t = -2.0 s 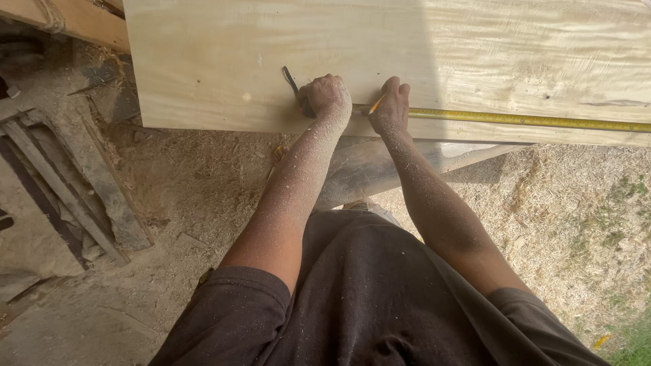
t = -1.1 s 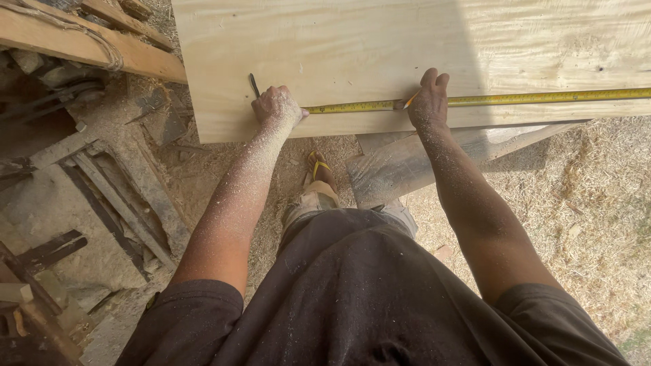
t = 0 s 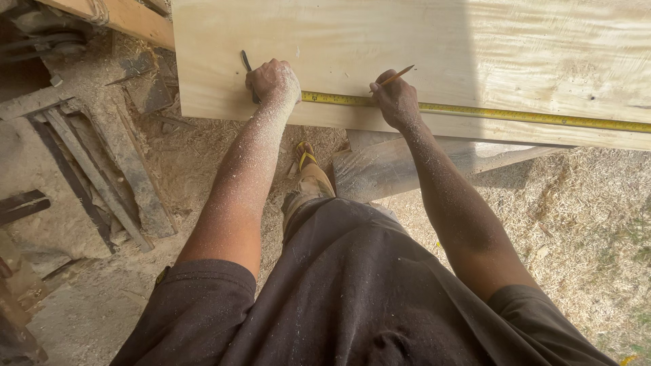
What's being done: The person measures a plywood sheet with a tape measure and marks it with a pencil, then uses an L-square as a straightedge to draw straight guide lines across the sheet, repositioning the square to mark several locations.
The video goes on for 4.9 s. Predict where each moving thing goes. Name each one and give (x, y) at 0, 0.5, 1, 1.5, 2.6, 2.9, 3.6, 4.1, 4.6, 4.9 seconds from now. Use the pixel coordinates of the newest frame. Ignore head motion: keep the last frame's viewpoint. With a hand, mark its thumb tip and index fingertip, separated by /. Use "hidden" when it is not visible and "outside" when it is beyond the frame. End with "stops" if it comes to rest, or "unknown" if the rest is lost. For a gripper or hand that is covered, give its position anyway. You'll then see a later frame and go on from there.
tape measure with yellow blade: (256, 86) (256, 86) (256, 87) (256, 87) (262, 88) (225, 85) (230, 88) stops
orange pencil: (397, 75) (391, 80) (390, 79) (390, 79) (335, 76) (338, 76) (326, 59) (308, 63) (308, 71) (307, 72)
left hand: (292, 100)/(274, 89) (288, 98)/(274, 88) (292, 100)/(273, 87) (290, 99)/(273, 86) (293, 100)/(284, 87) (269, 97)/(252, 82) (256, 84)/(246, 90) (260, 84)/(249, 89) stops
right hand: (373, 83)/(378, 86) (370, 88)/(376, 90) (369, 87)/(374, 90) (368, 87)/(374, 90) (322, 96)/(344, 92) (324, 96)/(346, 91) (322, 70)/(330, 85) (286, 70)/(294, 77) (289, 78)/(296, 79) (289, 79)/(296, 80)

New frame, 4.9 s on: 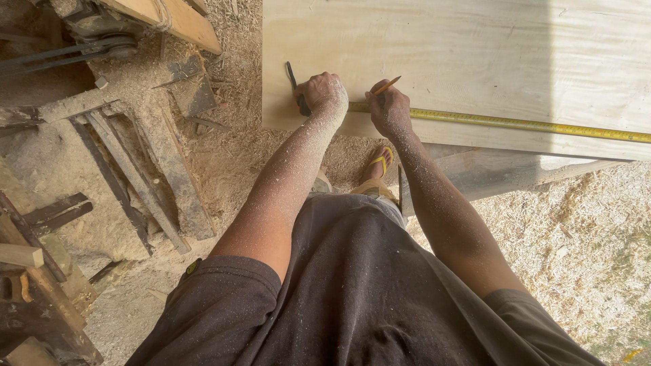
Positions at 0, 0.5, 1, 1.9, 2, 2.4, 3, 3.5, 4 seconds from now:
tape measure with yellow blade: (303, 100) (303, 100) (302, 101) (307, 141) (302, 150) (287, 228) (181, 344) outside outside
orange pencil: (387, 86) (384, 85) (384, 84) (361, 97) (355, 105) (271, 188) (163, 352) outside outside
left hand: (332, 95)/(322, 98) (333, 95)/(323, 97) (332, 97)/(323, 99) (344, 148)/(323, 139) (339, 154)/(318, 150) (289, 211)/(280, 211) (154, 353)/(171, 330) outside outside/(58, 365)
right hand: (369, 93)/(373, 93) (366, 94)/(371, 94) (366, 95)/(371, 94) (363, 111)/(362, 114) (358, 119)/(357, 122) (280, 196)/(286, 191) outside/(167, 344) outside/(97, 362) outside/(5, 365)

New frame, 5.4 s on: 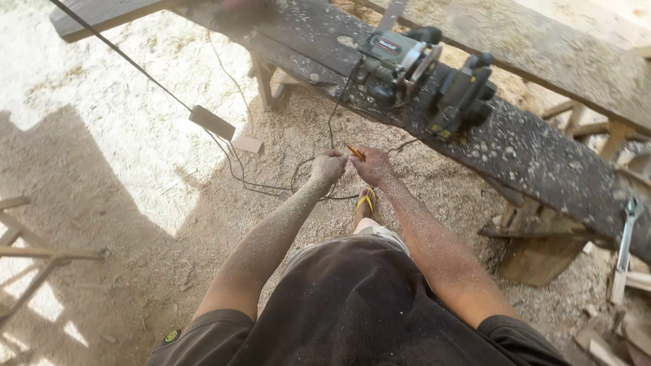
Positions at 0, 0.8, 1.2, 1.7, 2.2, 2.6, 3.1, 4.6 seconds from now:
orange pencil: (356, 153) (353, 59) (353, 71) (369, 71) (394, 37) (418, 23) (355, 128) (76, 331)
dark metal L-square: (392, 15) (392, 15) (392, 15) (388, 27) (393, 4) (393, 19) (338, 118) outside
green and silver electric router: (398, 61) (398, 61) (405, 69) (411, 66) (422, 66) (422, 66) (422, 66) hidden
left hand: (348, 155)/(348, 158) (344, 77)/(349, 66) (347, 76)/(351, 70) (346, 84)/(352, 74) (370, 42)/(355, 49) (382, 41)/(376, 58) (336, 161)/(342, 173) (158, 346)/outside
right hand: (350, 158)/(354, 155) (360, 69)/(359, 51) (364, 74)/(362, 70) (366, 80)/(367, 70) (374, 35)/(376, 40) (396, 35)/(393, 40) (349, 163)/(344, 154) (108, 344)/(110, 349)

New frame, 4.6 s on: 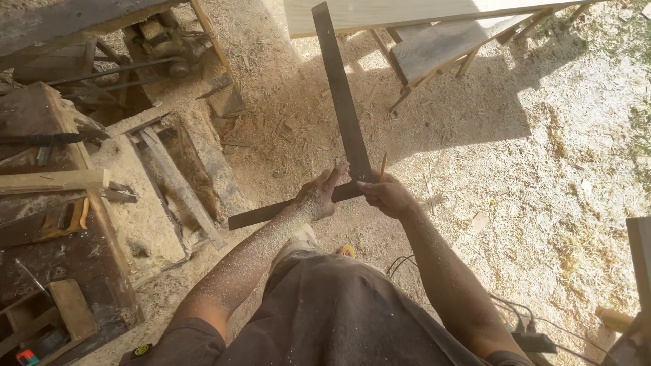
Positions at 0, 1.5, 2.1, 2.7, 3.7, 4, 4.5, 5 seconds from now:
orange pencil: (384, 166) (355, 45) (360, 51) (361, 53) (360, 51) stops
dark metal L-square: (348, 122) (336, 5) (336, 13) stops
left hand: (334, 204)/(345, 162) (317, 56)/(342, 34) (317, 66)/(341, 40) (312, 62)/(338, 33) (318, 61)/(345, 40) stops
right hand: (361, 183)/(354, 177) (343, 53)/(346, 63) (347, 51)/(344, 63) (351, 56)/(351, 67) (350, 58)/(351, 67) (350, 51)/(351, 58) stops

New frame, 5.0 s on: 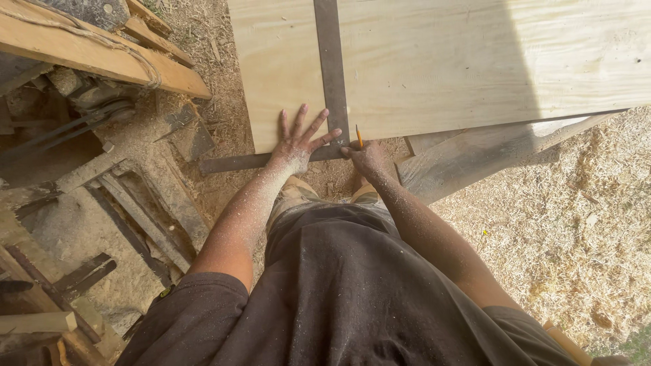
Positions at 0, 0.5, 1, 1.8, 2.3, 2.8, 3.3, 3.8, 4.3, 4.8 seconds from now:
orange pencil: (359, 137) (359, 138) (358, 138) (358, 138) (359, 137) (354, 138) (377, 130) (351, 139) (354, 136) (358, 132)
right hand: (343, 150)/(347, 150) (343, 150)/(345, 154) (342, 150)/(345, 151) (343, 150)/(345, 155) (346, 151)/(347, 152) (343, 151)/(350, 152) (367, 123)/(367, 131) (345, 149)/(353, 149) (341, 145)/(348, 149) (343, 141)/(353, 150)

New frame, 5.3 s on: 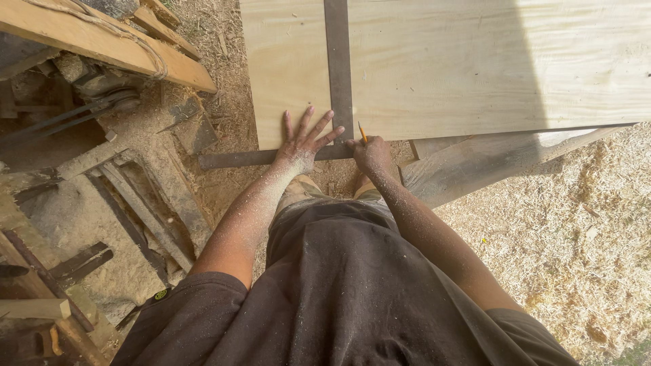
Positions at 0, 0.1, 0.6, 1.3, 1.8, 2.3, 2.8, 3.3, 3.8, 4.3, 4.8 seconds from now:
orange pencil: (363, 133) (363, 134) (362, 134) (364, 133) (361, 133) (366, 132) (372, 137) (365, 135) (366, 127) (368, 77) outside
right hand: (349, 141)/(356, 149) (349, 142)/(357, 148) (349, 142)/(356, 148) (347, 142)/(355, 148) (346, 142)/(357, 151) (360, 133)/(366, 144) (365, 128)/(367, 121) (359, 131)/(359, 115) (360, 124)/(359, 111) (362, 70)/(362, 65) outside

